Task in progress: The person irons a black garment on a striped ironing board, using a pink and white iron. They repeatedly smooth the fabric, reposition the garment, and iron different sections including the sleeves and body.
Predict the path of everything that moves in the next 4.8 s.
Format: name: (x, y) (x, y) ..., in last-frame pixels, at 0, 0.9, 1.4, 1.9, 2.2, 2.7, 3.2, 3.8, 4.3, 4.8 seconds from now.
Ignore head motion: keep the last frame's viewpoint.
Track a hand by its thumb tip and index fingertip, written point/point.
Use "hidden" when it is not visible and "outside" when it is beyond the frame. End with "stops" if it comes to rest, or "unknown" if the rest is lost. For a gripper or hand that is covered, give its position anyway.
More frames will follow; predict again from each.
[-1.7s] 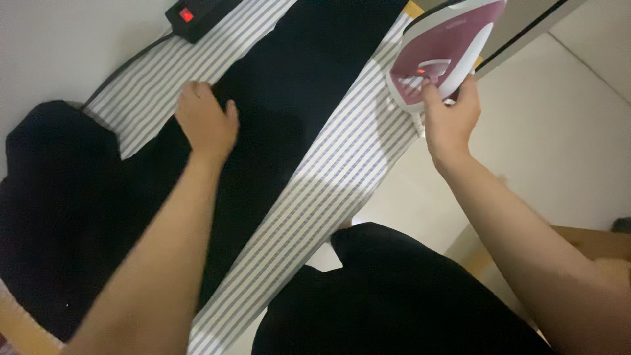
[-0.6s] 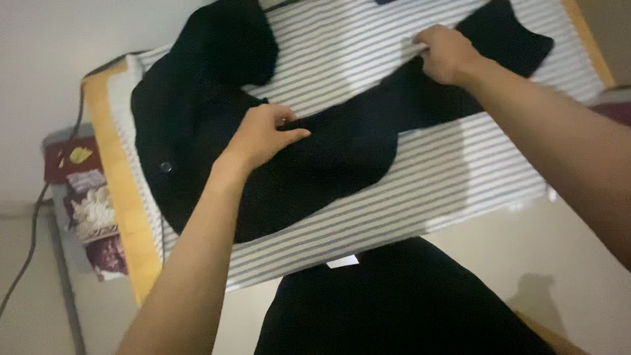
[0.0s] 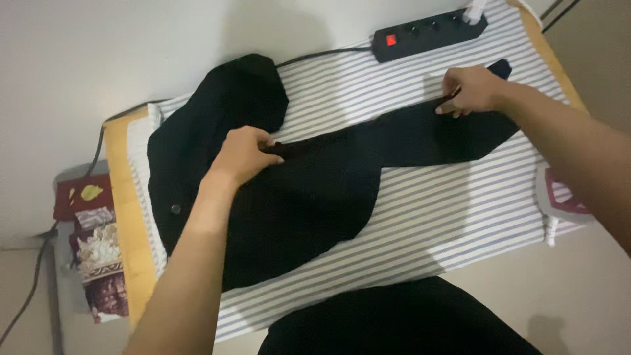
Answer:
black long-sleeved garment: (281, 192) (249, 135) (290, 146) (302, 144) (312, 139) (312, 127) (312, 127) (306, 142) (299, 135) (290, 137)
left hand: (279, 160)/(271, 143) (221, 40)/(212, 49) (315, 203)/(317, 202) (336, 209)/(328, 209) (384, 171)/(390, 158) (395, 157)/(404, 109) (395, 159)/(403, 114) (349, 104)/(336, 107) (316, 108)/(306, 110) (287, 104)/(280, 101)
right hand: (443, 110)/(446, 95) (493, 14)/(497, 23) (485, 131)/(490, 126) (492, 147)/(514, 129) (449, 129)/(472, 111) (491, 88)/(523, 78) (491, 59)/(512, 39) (384, 150)/(403, 124) (348, 194)/(356, 170) (342, 201)/(345, 187)

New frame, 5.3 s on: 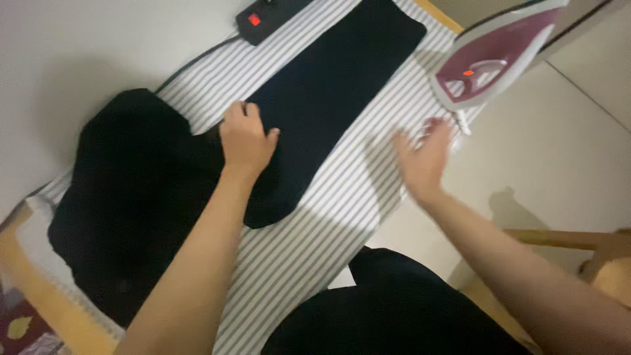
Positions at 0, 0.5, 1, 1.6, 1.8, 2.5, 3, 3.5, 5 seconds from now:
pink and white iron: (493, 57) (503, 29) (373, 75) (326, 106) (322, 102) (319, 84) (373, 112) (415, 70) (372, 68)
black long-sleeved garment: (205, 173) (251, 143) stops
left hand: (274, 132)/(252, 107) (324, 167)/(281, 115) (314, 176)/(272, 132) (325, 169)/(284, 125) (328, 166)/(284, 122) (326, 168)/(276, 127) (322, 171)/(275, 127) (321, 177)/(273, 132) (341, 161)/(287, 118)
right hand: (400, 137)/(425, 123) (487, 55)/(518, 34) (369, 62)/(384, 51) (303, 86)/(319, 79) (300, 80)/(316, 76) (294, 64)/(308, 54) (358, 97)/(379, 93) (397, 41)/(416, 44) (346, 46)/(363, 37)

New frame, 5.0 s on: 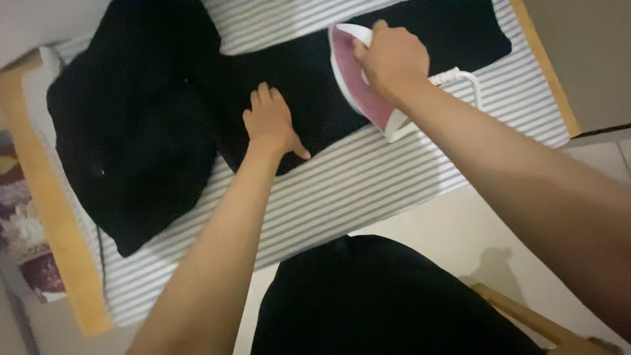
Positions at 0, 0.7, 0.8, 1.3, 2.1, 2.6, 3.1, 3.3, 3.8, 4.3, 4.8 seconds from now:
pink and white iron: (371, 79) (345, 85) (329, 88) (436, 47) (391, 86) (430, 81) (430, 67) (430, 76) (451, 48) (451, 78) (455, 64)
left hand: (305, 158)/(270, 90) (292, 117)/(268, 77) (287, 111)/(263, 64) (279, 129)/(254, 58) (332, 133)/(301, 56) (334, 138)/(308, 59) (335, 138)/(308, 58) (336, 138)/(309, 58) (335, 138)/(307, 58) (343, 130)/(309, 59) (389, 109)/(375, 41)
right hand: (357, 43)/(379, 42) (335, 56)/(358, 57) (316, 59)/(339, 60) (429, 17)/(455, 12) (379, 57)/(402, 54) (414, 72)/(434, 57) (411, 45)/(437, 45) (414, 65)/(437, 55) (450, 6)/(482, 11) (447, 39)/(475, 48) (454, 22)/(482, 29)

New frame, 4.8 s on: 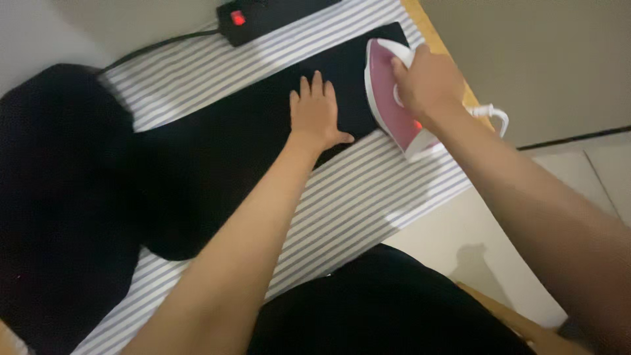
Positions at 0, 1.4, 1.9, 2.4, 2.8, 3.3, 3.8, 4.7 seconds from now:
pink and white iron: (402, 97) (426, 71) (411, 110) (425, 75) (423, 95) (437, 114) (430, 81) (406, 87)
black long-sleeved garment: (158, 185) (158, 185) (158, 185) (158, 185) (158, 185) (158, 185) (158, 185) (160, 165)
left hand: (349, 143)/(326, 82) (335, 140)/(324, 80) (337, 138)/(322, 76) (340, 142)/(326, 75) (338, 143)/(321, 76) (335, 142)/(317, 79) (336, 145)/(318, 81) (231, 180)/(207, 162)
right hand: (394, 61)/(421, 63) (433, 54)/(440, 29) (417, 64)/(438, 75) (437, 25)/(447, 42) (428, 46)/(454, 53) (430, 91)/(449, 83) (423, 49)/(446, 48) (392, 75)/(404, 59)

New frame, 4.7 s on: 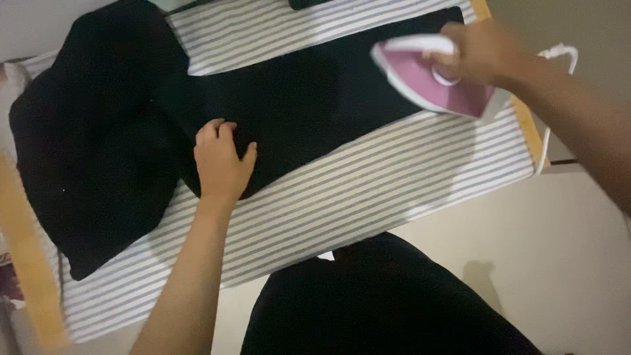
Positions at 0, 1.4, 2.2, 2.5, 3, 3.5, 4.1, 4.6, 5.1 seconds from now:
pink and white iron: (439, 75) (338, 103) (339, 146) (325, 158) (428, 99) (404, 115) (374, 129) (335, 159) (436, 77)
black long-sleeved garment: (192, 116) (209, 147) (218, 159) (221, 158) (221, 155) (232, 144) (240, 135) (237, 116) (237, 116)
left hand: (254, 146)/(233, 125) (203, 138)/(203, 106) (237, 184)/(221, 188) (238, 183)/(225, 189) (251, 193)/(232, 179) (268, 205)/(270, 195) (269, 203)/(272, 202) (259, 170)/(258, 157) (317, 139)/(302, 115)
right hand: (427, 61)/(441, 47) (331, 110)/(330, 84) (325, 157)/(328, 138) (308, 170)/(311, 149) (415, 96)/(419, 75) (389, 117)/(391, 97) (359, 134)/(363, 114) (310, 160)/(318, 144) (417, 46)/(432, 41)

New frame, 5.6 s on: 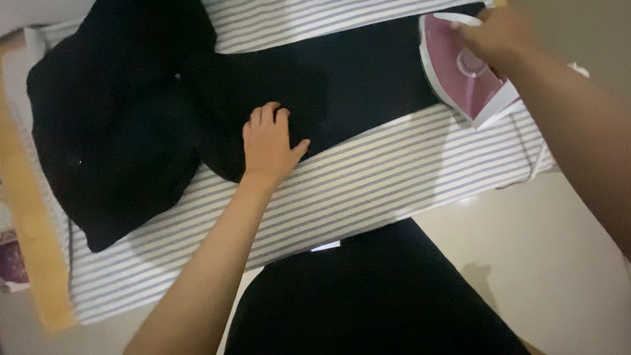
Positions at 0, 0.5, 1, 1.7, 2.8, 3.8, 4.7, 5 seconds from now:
pink and white iron: (467, 67) (441, 83) (381, 112) (346, 115) (303, 104) (325, 102) (319, 96) (347, 93)
black long-sleeved garment: (217, 106) (217, 106) (217, 106) (217, 106) (226, 97) (224, 101) (216, 97) (215, 98)
left hand: (303, 145)/(284, 114) (311, 149)/(293, 116) (284, 151)/(277, 119) (191, 195)/(172, 179) (115, 149)/(101, 137) (35, 30)/(17, 31) (168, 31)/(152, 4) (167, 37)/outside
right hand: (457, 27)/(477, 27) (437, 57)/(438, 36) (371, 69)/(394, 87) (330, 92)/(352, 87) (278, 69)/(304, 62) (306, 70)/(328, 67) (304, 72)/(323, 64) (345, 83)/(349, 57)

